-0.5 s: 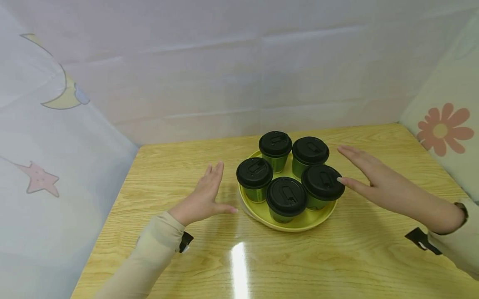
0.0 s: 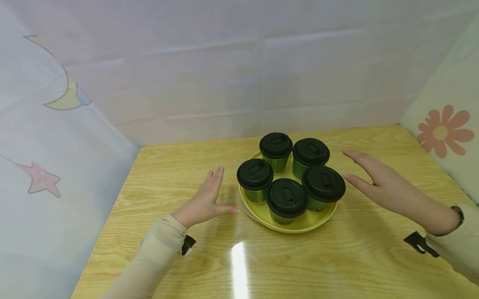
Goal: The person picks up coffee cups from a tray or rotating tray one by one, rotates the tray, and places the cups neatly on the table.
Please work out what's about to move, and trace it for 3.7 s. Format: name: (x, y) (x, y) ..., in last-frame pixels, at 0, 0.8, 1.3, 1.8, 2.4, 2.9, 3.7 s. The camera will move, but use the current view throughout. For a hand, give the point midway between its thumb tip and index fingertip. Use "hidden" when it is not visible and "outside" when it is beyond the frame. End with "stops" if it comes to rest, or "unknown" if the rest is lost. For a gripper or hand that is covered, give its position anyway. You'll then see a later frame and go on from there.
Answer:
right hand: (351, 163) (354, 162) (354, 164) (353, 168) (351, 175) (346, 182) (340, 190)

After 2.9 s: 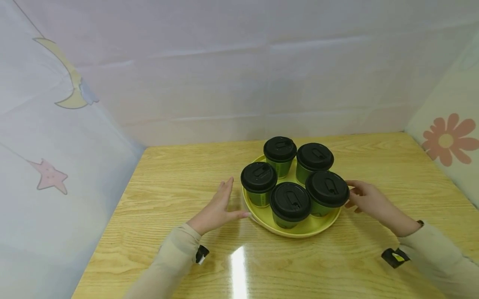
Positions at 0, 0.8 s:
right hand: (350, 187) (343, 195)

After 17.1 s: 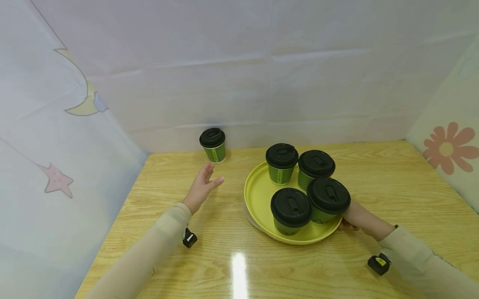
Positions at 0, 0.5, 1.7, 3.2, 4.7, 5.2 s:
green coffee cup with black lid: (290, 212) (290, 212) (290, 212) (279, 208) (272, 203) (270, 201)
left hand: (221, 170) (227, 174) (237, 177) (242, 180) (243, 183) (246, 186)

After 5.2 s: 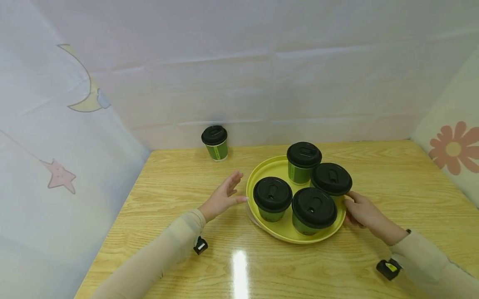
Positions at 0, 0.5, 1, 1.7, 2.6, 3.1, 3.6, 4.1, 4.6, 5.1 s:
green coffee cup with black lid: (272, 199) (272, 198) (270, 196) (270, 197) (270, 197) (267, 195) (261, 183) (254, 178) (246, 173) (238, 171)
left hand: (247, 184) (249, 186) (254, 189) (266, 193) (273, 195) (273, 194) (269, 184) (263, 177) (254, 171) (246, 168)

